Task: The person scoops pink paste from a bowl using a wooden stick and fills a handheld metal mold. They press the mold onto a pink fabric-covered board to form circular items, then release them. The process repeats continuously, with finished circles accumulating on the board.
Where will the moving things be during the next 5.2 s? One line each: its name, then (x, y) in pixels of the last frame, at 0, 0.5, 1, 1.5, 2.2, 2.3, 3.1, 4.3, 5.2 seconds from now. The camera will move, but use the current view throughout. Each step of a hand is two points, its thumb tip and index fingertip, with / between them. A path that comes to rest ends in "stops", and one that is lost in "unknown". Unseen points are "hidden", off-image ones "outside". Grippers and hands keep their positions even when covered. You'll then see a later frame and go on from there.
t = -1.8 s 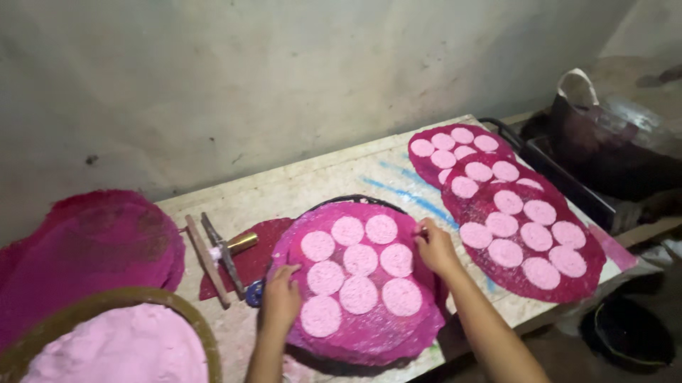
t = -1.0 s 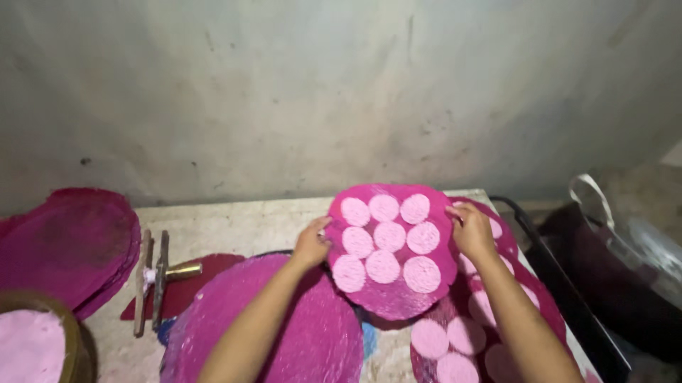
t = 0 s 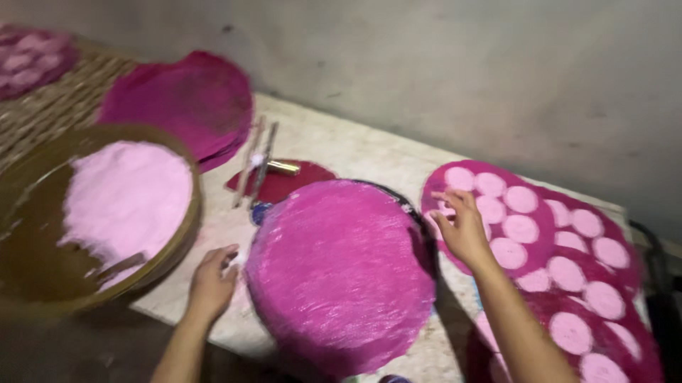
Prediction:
two-handled paste press with brass nozzle: (259, 163) (271, 165) (289, 122) (325, 236) (312, 245) (321, 246) (337, 219) (111, 250) (68, 220)
thin white ring mold: hidden (211, 295) (248, 257) (280, 244) stops
left hand: (236, 270)/(236, 248) (199, 291)/(197, 278) (235, 246)/(236, 239) (216, 168)/(260, 165) (225, 188)/(238, 199) (238, 190)/(247, 200) (227, 174)/(259, 179) outside/(21, 258) (1, 206)/outside
right hand: (433, 213)/(434, 195) (241, 184)/(277, 156) (255, 164)/(267, 150) (326, 242)/(321, 280) (300, 229)/(318, 269) (304, 227)/(323, 261) (331, 213)/(343, 233) (129, 189)/(106, 180) (120, 249)/(124, 260)

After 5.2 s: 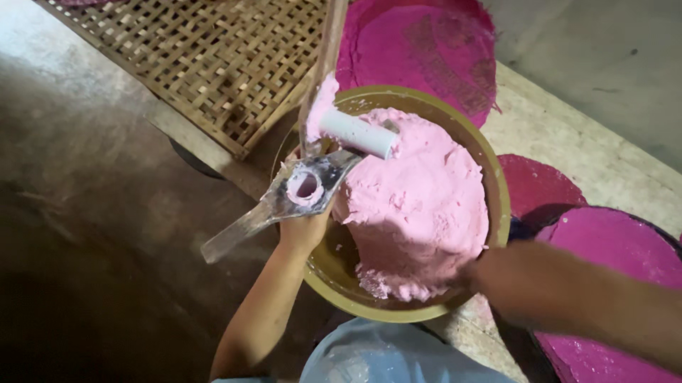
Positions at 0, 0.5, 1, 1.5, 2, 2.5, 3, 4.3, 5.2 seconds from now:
two-handled paste press with brass nozzle: (307, 179) (309, 178) (307, 174) (309, 178) (307, 168) (362, 177) (373, 202) (366, 190) (350, 150)
flat wooden stick: hidden (405, 285) (401, 272) (397, 259) (393, 248) (432, 181) hidden (414, 200) (399, 207)
left hand: (335, 185)/(329, 170) (337, 184)/(326, 164) (335, 184)/(326, 167) (338, 186)/(325, 164) (330, 176)/(319, 155) (378, 196)/(380, 166) (384, 224)/(390, 193) (361, 200)/(367, 161) (353, 149)/(338, 122)
right hand: (488, 286)/(466, 288) (435, 297)/(406, 290) (377, 260)/(374, 243) (438, 310)/(433, 306) (417, 257)/(413, 260) (493, 198)/(481, 195) (448, 241)/(432, 215) (479, 235)/(456, 208) (439, 241)/(425, 208)

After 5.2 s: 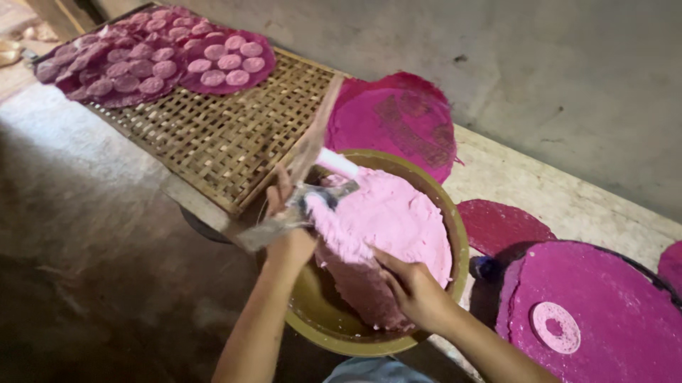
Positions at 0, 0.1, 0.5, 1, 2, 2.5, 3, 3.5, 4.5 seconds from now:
two-handled paste press with brass nozzle: (307, 202) (289, 184) (469, 291) (596, 371) (608, 318) (607, 313) (625, 327) outside outside
flat wooden stick: (360, 251) (371, 271) (376, 258) (382, 244) stops
left hand: (310, 201)/(293, 180) (301, 202)/(277, 176) (432, 327)/(452, 323) outside/(601, 360) (524, 240)/(537, 242) (529, 224)/(556, 234) (525, 334)/(537, 305) (542, 355)/(554, 337) (562, 371)/(558, 304)
right hand: (386, 277)/(372, 247) (399, 293)/(376, 259) (573, 267)/(561, 199) outside (661, 347)/outside (654, 342)/outside outside outside outside

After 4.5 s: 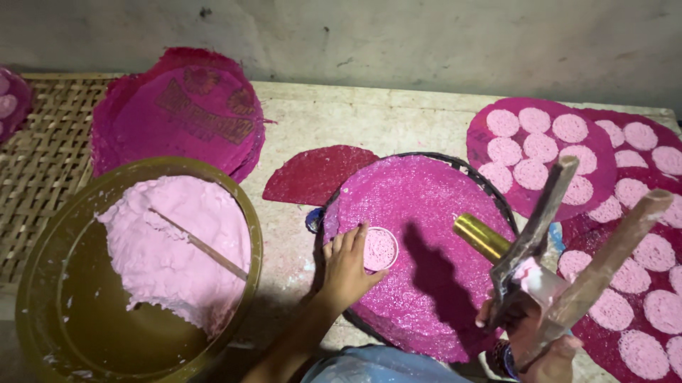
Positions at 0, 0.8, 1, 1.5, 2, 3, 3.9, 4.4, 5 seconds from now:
two-handled paste press with brass nozzle: (536, 280) (544, 284) (543, 285) (537, 284) (536, 287) (524, 289) (365, 224) (364, 222) (356, 232)
thin white ring mold: (376, 249) (377, 251) (377, 251) (379, 249) (379, 247) (355, 245) (346, 248) stops
left hand: (386, 274)/(363, 221) (391, 276)/(375, 227) (391, 273)/(383, 236) (392, 276)/(375, 225) (391, 269)/(370, 218) (353, 269)/(354, 264) (275, 181)/(293, 183) (291, 191)/(303, 191) (283, 190)/(299, 193)
right hand: (580, 343)/(509, 282) (585, 344)/(519, 284) (583, 352)/(530, 282) (579, 352)/(523, 287) (581, 352)/(517, 284) (575, 354)/(504, 295) (402, 223)/(423, 266) (393, 225)/(422, 257) (388, 235)/(404, 266)

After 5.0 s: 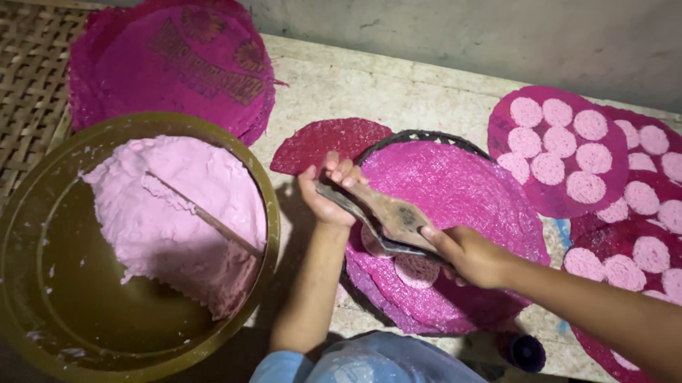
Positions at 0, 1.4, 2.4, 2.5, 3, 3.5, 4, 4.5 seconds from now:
two-handled paste press with brass nozzle: (391, 221) (559, 269) (582, 291) (581, 294) (589, 293) (576, 289) (509, 260) (400, 214)
thin white ring mold: (378, 239) (403, 235) (458, 219) (458, 219) (458, 219) (401, 228) (390, 225) (390, 225)
left hand: (312, 166)/(330, 171) (389, 252)/(380, 188) (370, 259)/(374, 239) (357, 249)/(352, 218) (357, 256)/(341, 228) (390, 248)/(395, 239) (394, 245)/(394, 230) (326, 156)/(335, 173)
right hand: (428, 228)/(435, 260) (594, 328)/(524, 303) (617, 355)/(552, 307) (618, 354)/(550, 306) (619, 358)/(549, 312) (613, 346)/(540, 303) (543, 299)/(495, 299) (432, 222)/(448, 249)

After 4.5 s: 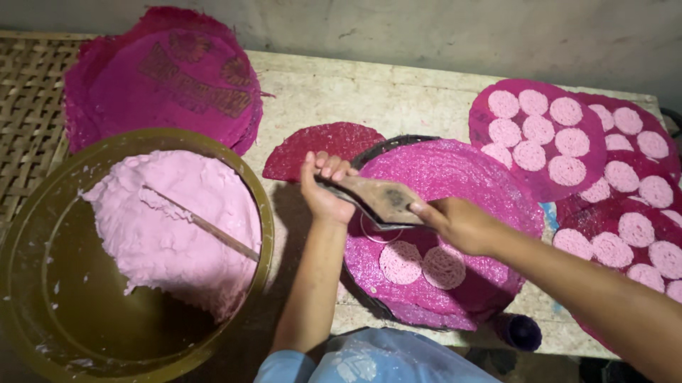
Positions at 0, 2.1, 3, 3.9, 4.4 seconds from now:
two-handled paste press with brass nozzle: (384, 202) hidden outside outside outside
flat wooden stick: (204, 224) (204, 224) hidden hidden (99, 285)
left hand: (308, 153)/(318, 168) (323, 358)/(329, 333) outside (13, 264)/(11, 260) outside
right hand: (414, 207)/(434, 233) outside (199, 217)/(204, 208) (120, 261)/(118, 248) (135, 269)/(146, 264)

